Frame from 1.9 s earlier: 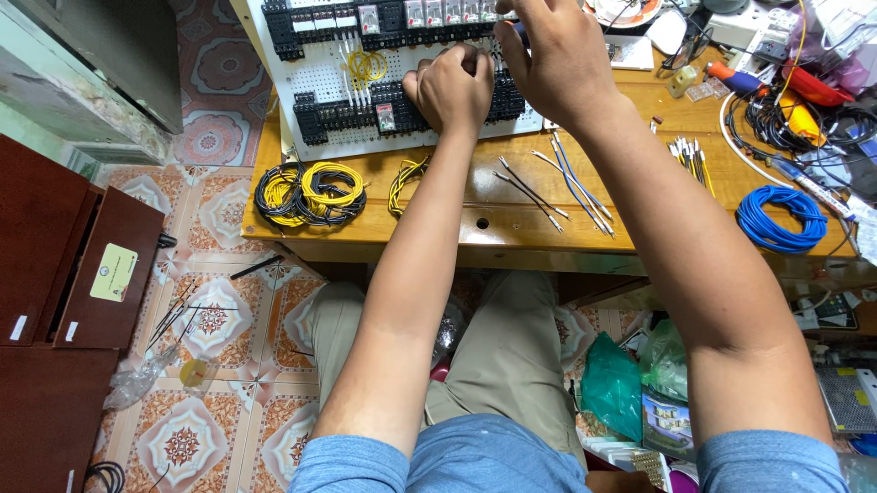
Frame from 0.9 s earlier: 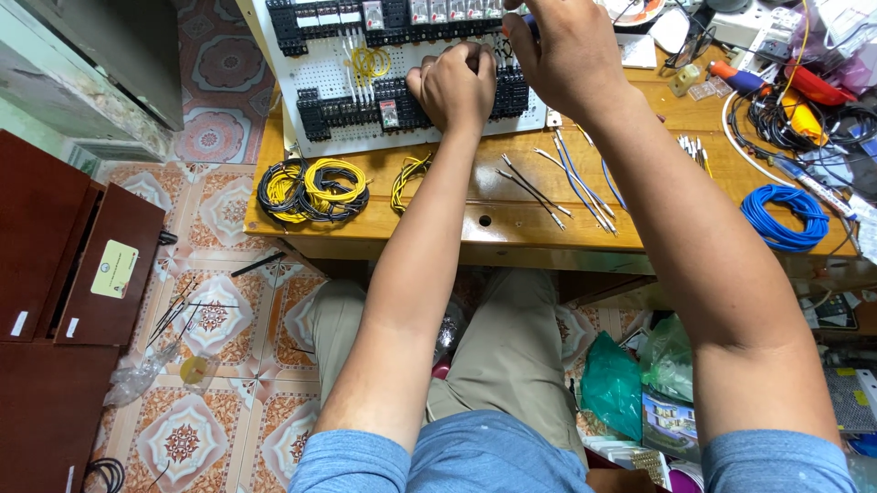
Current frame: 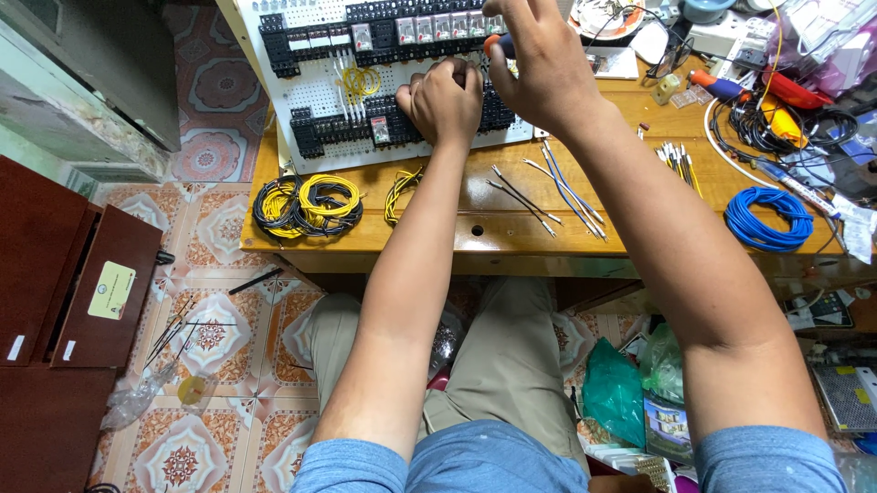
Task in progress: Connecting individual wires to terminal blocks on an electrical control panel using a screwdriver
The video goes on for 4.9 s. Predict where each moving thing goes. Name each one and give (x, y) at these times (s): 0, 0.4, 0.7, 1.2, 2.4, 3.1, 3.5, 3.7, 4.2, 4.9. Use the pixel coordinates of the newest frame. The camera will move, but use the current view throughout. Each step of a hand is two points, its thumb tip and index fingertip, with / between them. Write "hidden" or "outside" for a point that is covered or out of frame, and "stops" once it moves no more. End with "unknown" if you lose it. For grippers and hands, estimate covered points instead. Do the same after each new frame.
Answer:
orange and blue screwdriver: (496, 45) (495, 46) (496, 46) (496, 46) (499, 48) (490, 49) (489, 45) (490, 44) (493, 47) (530, 109)
left hand: (473, 64)/(472, 76) (470, 62)/(473, 79) (470, 61)/(471, 76) (468, 62)/(468, 75) (470, 59)/(468, 74) (468, 55)/(470, 79) (468, 56)/(466, 77) (467, 54)/(464, 70) (466, 61)/(463, 78) (456, 71)/(464, 70)
right hand: (498, 46)/(489, 14) (498, 48)/(490, 23) (498, 45)/(490, 22) (496, 35)/(494, 27) (498, 36)/(500, 30) (497, 61)/(495, 25) (489, 48)/(502, 27) (486, 42)/(509, 35) (488, 37)/(510, 31) (551, 80)/(554, 97)

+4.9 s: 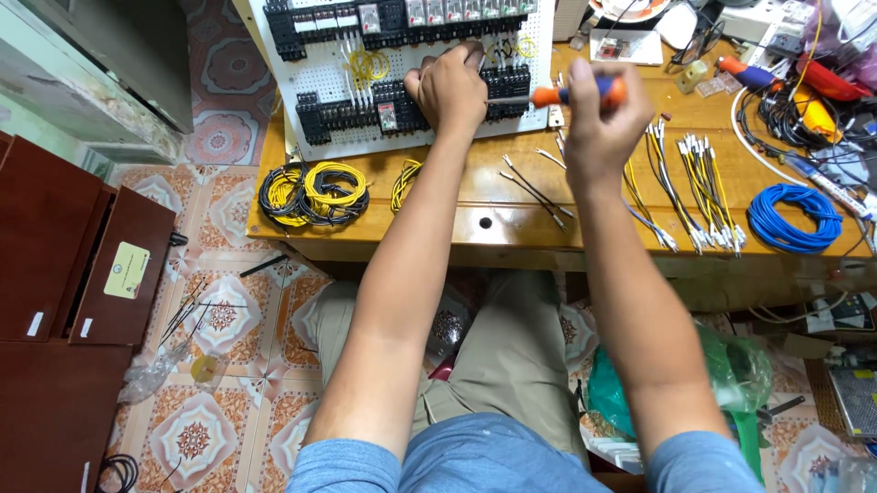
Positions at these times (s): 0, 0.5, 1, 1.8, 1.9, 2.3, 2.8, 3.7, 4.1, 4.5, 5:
orange and blue screwdriver: (551, 96) (511, 201) (494, 211) (507, 194) (512, 177) (505, 83) (495, 124) (493, 131) stops
left hand: (473, 54)/(482, 53) (474, 62)/(486, 51) (486, 58)/(479, 50) (487, 67)/(458, 55) (489, 67)/(461, 55) (492, 60)/(478, 55) (489, 49)/(481, 51) (492, 51)/(485, 51) (486, 49)/(484, 52) (487, 54)/(485, 50) (491, 55)/(485, 50)
right hand: (575, 65)/(577, 83) (552, 161)/(536, 178) (518, 179)/(517, 194) (505, 134)/(512, 151) (493, 115)/(503, 127) (486, 72)/(492, 82) (486, 71)/(486, 70) (488, 67)/(494, 78) (484, 77)/(497, 82) stops

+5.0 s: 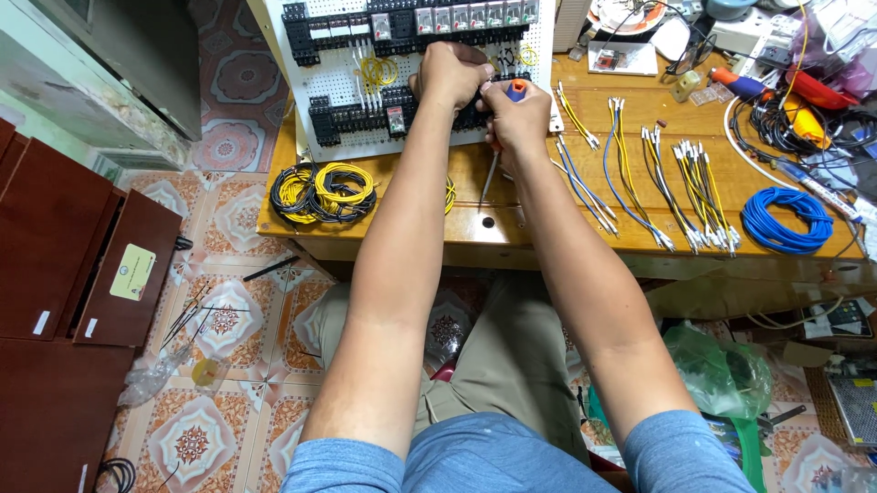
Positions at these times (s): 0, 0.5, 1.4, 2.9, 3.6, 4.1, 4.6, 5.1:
orange and blue screwdriver: (500, 138) (504, 141) (504, 142) (506, 216) stops
left hand: (494, 68)/(488, 64) (502, 65)/(488, 64) (485, 49)/(477, 58) (495, 70)/(488, 59) (483, 71)/(480, 64) stops
right hand: (487, 85)/(493, 93) (492, 81)/(496, 94) (490, 89)/(497, 91) (481, 170)/(485, 170) (485, 171)/(489, 173) stops

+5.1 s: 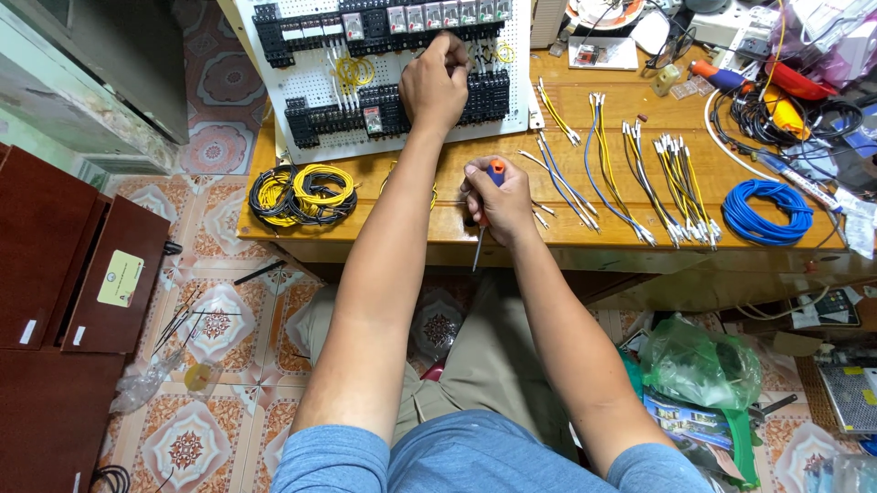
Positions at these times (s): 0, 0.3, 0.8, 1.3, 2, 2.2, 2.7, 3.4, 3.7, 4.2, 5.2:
orange and blue screwdriver: (486, 215) (487, 214) (494, 214) (541, 99) (504, 91) (503, 90) (491, 88) stops
right hand: (467, 168)/(473, 170) (467, 168)/(474, 170) (483, 173)/(475, 164) (552, 91)/(556, 83) (500, 89)/(506, 84) (497, 92)/(504, 84) (493, 93)/(489, 77) (492, 89)/(490, 75) (489, 89)/(493, 76) (487, 90)/(493, 82) (479, 97)/(495, 96)

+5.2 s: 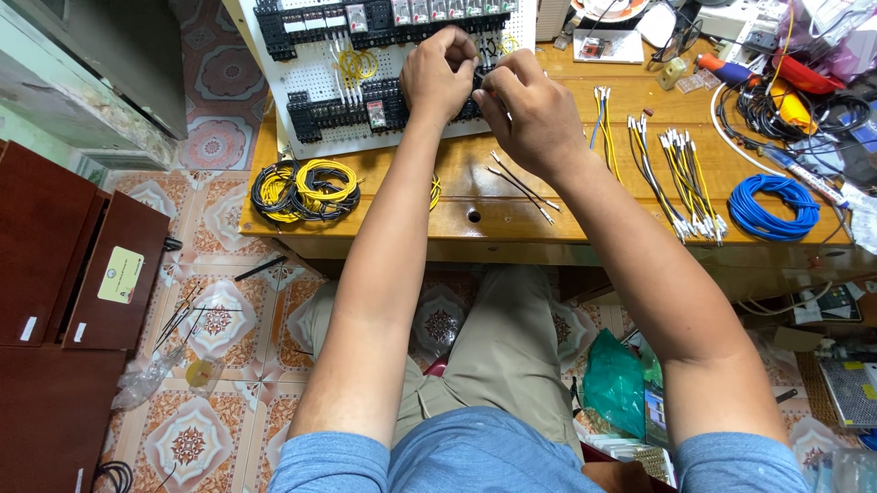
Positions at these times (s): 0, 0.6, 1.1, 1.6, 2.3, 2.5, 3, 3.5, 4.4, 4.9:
right hand: (479, 93)/(495, 93) (498, 90)/(490, 69) (499, 90)/(491, 75) (495, 94)/(491, 79) (487, 81)/(496, 69) (483, 85)/(495, 73) (503, 97)/(494, 69) (508, 97)/(504, 59) (505, 96)/(498, 67) (499, 103)/(494, 75)

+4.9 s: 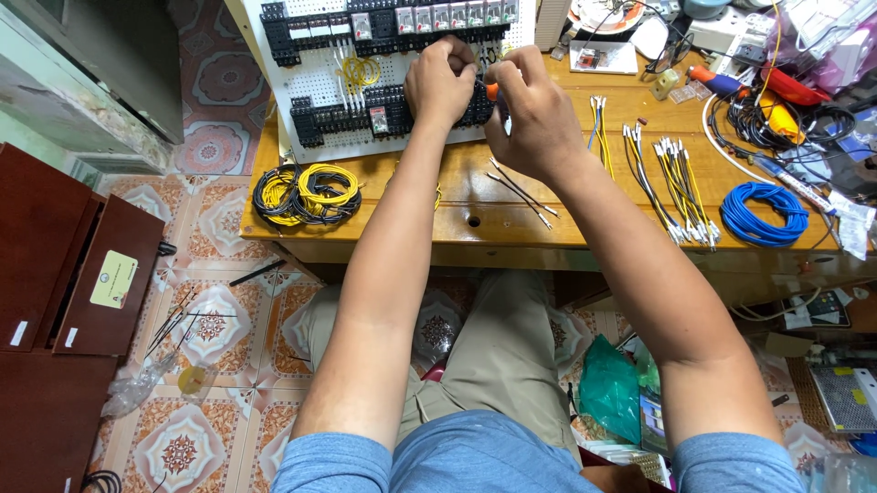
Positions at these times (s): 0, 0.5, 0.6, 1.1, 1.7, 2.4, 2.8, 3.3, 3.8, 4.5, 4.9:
orange and blue screwdriver: (493, 90) (495, 82) (494, 85) (494, 82) (487, 85) (538, 185) (487, 228) (494, 227) stops
right hand: (499, 110)/(495, 82) (482, 85)/(509, 58) (499, 100)/(502, 59) (480, 85)/(505, 56) (493, 89)/(499, 73) (553, 124)/(543, 148) (473, 186)/(476, 220) (488, 181)/(484, 208) stops

